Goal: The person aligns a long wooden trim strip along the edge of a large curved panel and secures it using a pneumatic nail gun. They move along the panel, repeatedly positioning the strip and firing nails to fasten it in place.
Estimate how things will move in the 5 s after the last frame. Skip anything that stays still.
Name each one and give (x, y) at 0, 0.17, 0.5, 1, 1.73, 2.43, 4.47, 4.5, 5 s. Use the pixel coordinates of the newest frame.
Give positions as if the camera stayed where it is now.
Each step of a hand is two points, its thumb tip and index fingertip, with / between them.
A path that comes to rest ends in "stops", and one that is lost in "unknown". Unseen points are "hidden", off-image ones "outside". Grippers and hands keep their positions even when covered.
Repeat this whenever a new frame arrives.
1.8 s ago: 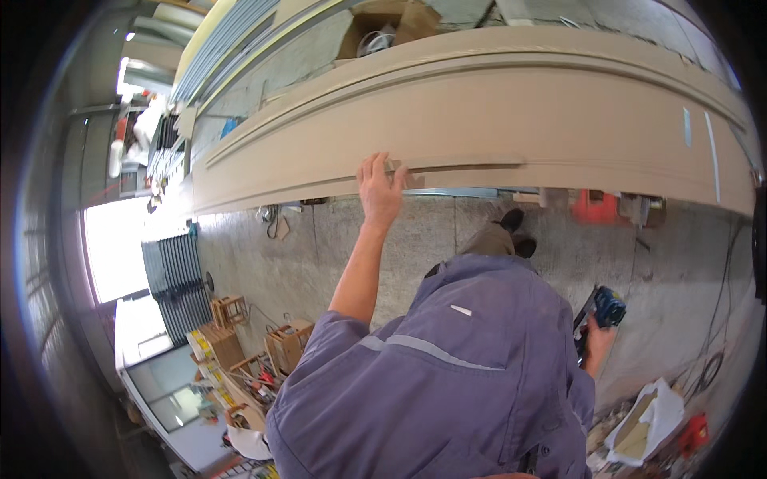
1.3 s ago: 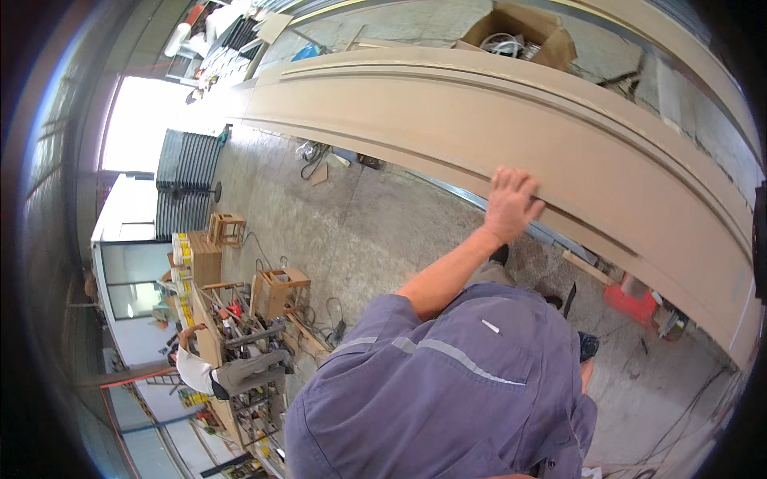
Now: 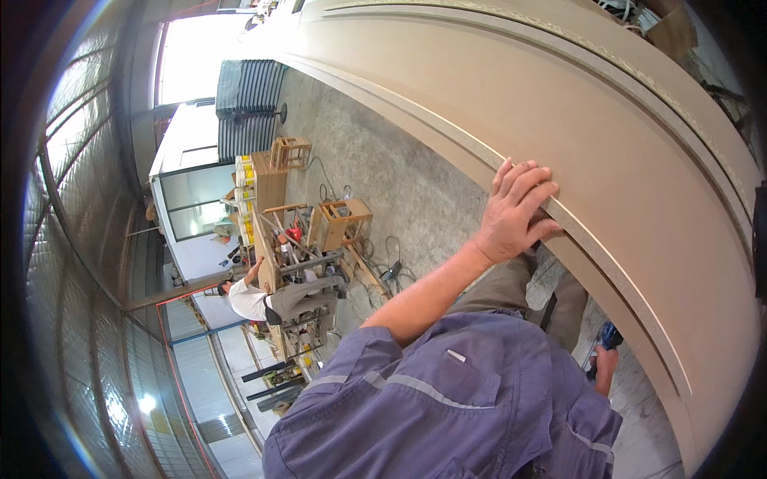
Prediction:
blue pneumatic nail gun: (608, 341) (609, 330) (610, 302) (560, 255) (526, 235) (439, 259) (484, 312) (487, 315) (517, 362)
long wooden trim strip: (623, 91) (623, 91) (623, 91) (623, 91) (623, 91) (682, 130) (685, 413) (691, 409) hidden
left hand: (557, 229)/(553, 186) (558, 230)/(554, 189) (516, 214)/(519, 184) (404, 148)/(407, 141) (385, 34)/(385, 24) (422, 20)/(418, 10) (615, 308)/(611, 283) (625, 315)/(621, 291) (679, 390)/(684, 366)
right hand: (597, 346)/(600, 348) (599, 335)/(601, 338) (597, 311)/(600, 315) (546, 265)/(550, 272) (516, 226)/(519, 236) (427, 248)/(425, 255) (480, 301)/(475, 300) (482, 305)/(477, 303) (513, 354)/(508, 351)

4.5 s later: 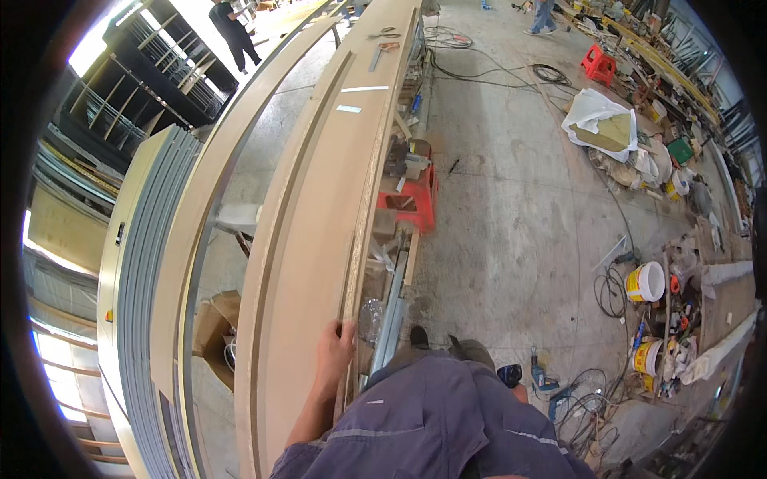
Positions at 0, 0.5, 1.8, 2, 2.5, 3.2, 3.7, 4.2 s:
blue pneumatic nail gun: (509, 376) (531, 316) (538, 259) (530, 238) (520, 232) (516, 289) (497, 259) (449, 201)
long wooden trim strip: (368, 198) (401, 99) (380, 127) (380, 127) (368, 150) (361, 166) (361, 158) (359, 160)
left hand: (350, 327)/(349, 336) (371, 225)/(362, 238) (356, 143)/(355, 153) (326, 213)/(325, 222) (363, 230)/(352, 227) (358, 242)/(346, 239) stops
right hand: (501, 387)/(507, 390) (525, 327)/(529, 332) (534, 272)/(538, 274) (528, 251)/(532, 252) (519, 242)/(522, 243) (513, 300)/(517, 301) (493, 268)/(496, 269) (448, 215)/(445, 212)

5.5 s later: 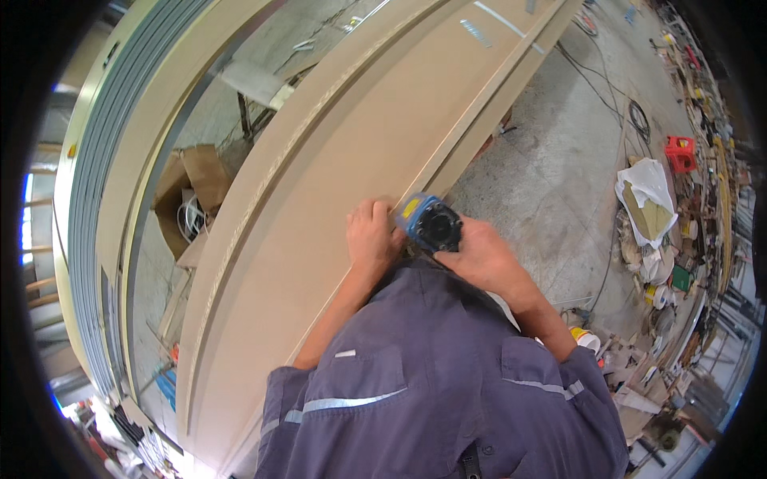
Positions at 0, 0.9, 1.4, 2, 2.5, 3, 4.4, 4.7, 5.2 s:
blue pneumatic nail gun: (429, 225) (560, 220) (579, 178) (593, 125) (591, 123) (576, 52) (563, 48) stops
long wooden trim strip: (491, 91) (520, 52) (526, 44) (526, 45) (525, 47) (522, 52) (530, 49) stops
left hand: (400, 224)/(389, 208) (505, 84)/(492, 69) (524, 58)/(516, 49) (523, 60)/(517, 50) (523, 60)/(519, 50) (525, 59)/(519, 50) (471, 125)/(457, 116) (460, 141)/(450, 132) (460, 142)/(450, 130)
right hand: (439, 250)/(444, 230) (555, 226)/(556, 230) (577, 187)/(577, 186) (592, 134)/(588, 132) (593, 134)/(588, 131) (578, 64)/(573, 62) (565, 60)/(563, 61) stops

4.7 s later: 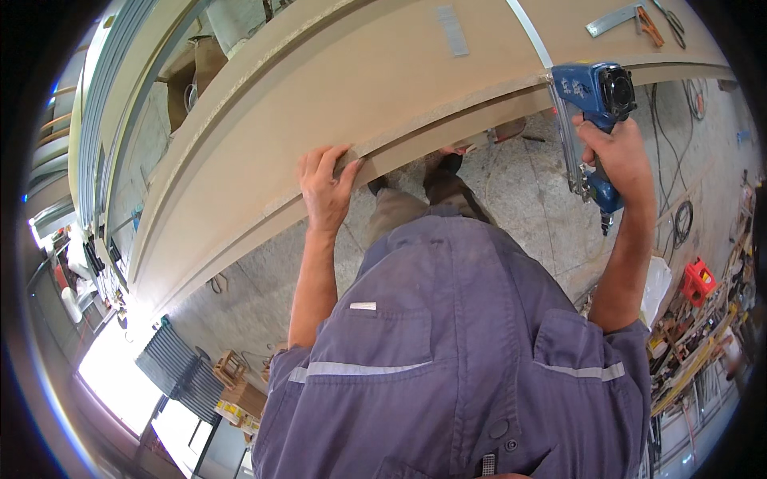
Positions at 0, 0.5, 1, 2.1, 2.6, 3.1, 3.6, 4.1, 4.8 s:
blue pneumatic nail gun: (592, 108) (595, 108) (592, 109) (587, 111) (587, 108) (564, 111) (528, 121) (501, 127) (459, 139)
long wooden trim strip: (503, 90) (510, 88) (516, 89) (523, 89) (529, 91) (515, 95) (490, 104) (463, 111) (440, 123)
left hand: (356, 163)/(346, 149) (358, 162)/(348, 148) (364, 161)/(354, 145) (404, 136)/(393, 119) (404, 139)/(395, 121) (415, 130)/(405, 111) (350, 144)/(344, 137) (285, 163)/(286, 159) (277, 165)/(281, 160)
right hand: (578, 127)/(580, 127) (581, 125)/(581, 126) (578, 124)/(581, 135) (574, 134)/(570, 125) (572, 129)/(571, 127) (553, 138)/(553, 133) (518, 152)/(519, 146) (494, 165)/(493, 148) (455, 181)/(463, 174)

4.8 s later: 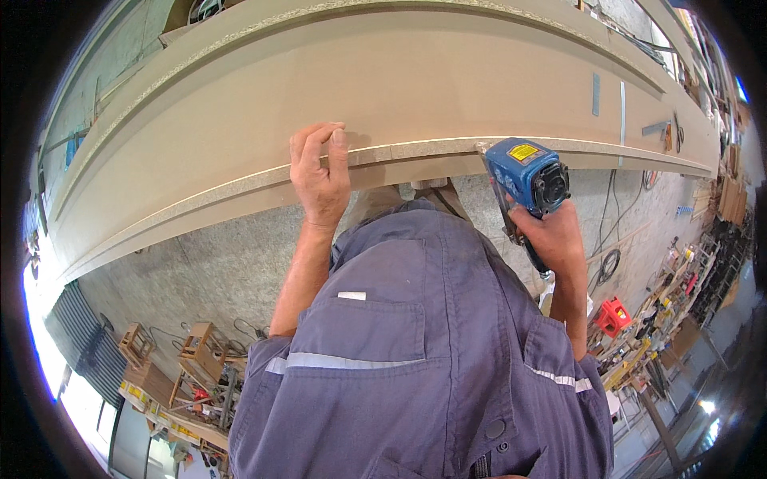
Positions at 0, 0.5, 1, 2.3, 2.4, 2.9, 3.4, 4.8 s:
blue pneumatic nail gun: (526, 180) (504, 179) (473, 180) (495, 277) (497, 289) (513, 291) (514, 293) (582, 259)
long wooden trim strip: (467, 145) (450, 147) (422, 150) (568, 114) stops
left hand: (338, 134)/(338, 128) (347, 133)/(348, 126) (349, 135)/(350, 129) (478, 138)/(470, 122) (486, 134)/(477, 118) (595, 148)/(595, 131) (650, 140)/(651, 126) (559, 208)/(553, 208)
right hand: (514, 212)/(516, 206) (496, 220)/(500, 209) (472, 223)/(477, 202) (485, 288)/(487, 290) (486, 298)/(486, 302) (505, 296)/(502, 297) (509, 296)/(505, 299) (581, 259)/(578, 261)

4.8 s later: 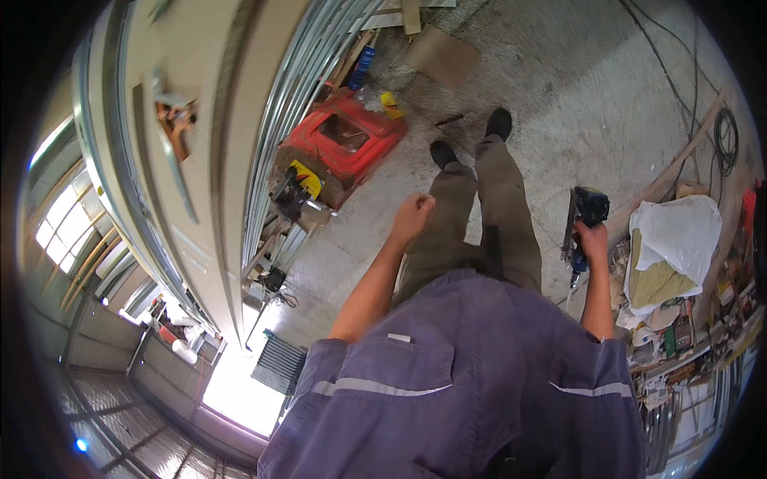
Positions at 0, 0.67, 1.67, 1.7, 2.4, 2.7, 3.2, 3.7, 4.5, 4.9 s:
blue pneumatic nail gun: (585, 218) hidden (571, 183) (573, 185) (561, 200) (555, 192) (559, 230) (546, 219) (564, 188) (589, 167)
combination square with orange head: (175, 126) (175, 126) (175, 126) (175, 126) (175, 126) (175, 126) (175, 126) (175, 126) (175, 126) (193, 99)
black marker pen: (449, 120) (449, 121) (460, 120) (459, 122) (375, 238) (369, 235) (344, 195) hidden hidden hidden
left hand: (432, 201)/(431, 201) (454, 124)/(448, 125) (460, 118)/(445, 103) (459, 119)/(445, 103) (375, 235)/(352, 216) (365, 231)/(365, 228) (331, 192)/(328, 190) (327, 194)/(325, 193) (191, 204)/(173, 192) (218, 94)/(172, 88)
right hand: (577, 222)/(578, 225) (558, 204)/(562, 205) (557, 195)/(560, 197) (557, 196)/(559, 198) (554, 210)/(558, 208) (553, 207)/(557, 204) (550, 243)/(556, 242) (536, 231)/(545, 229) (550, 205)/(561, 198) (579, 186)/(589, 179)

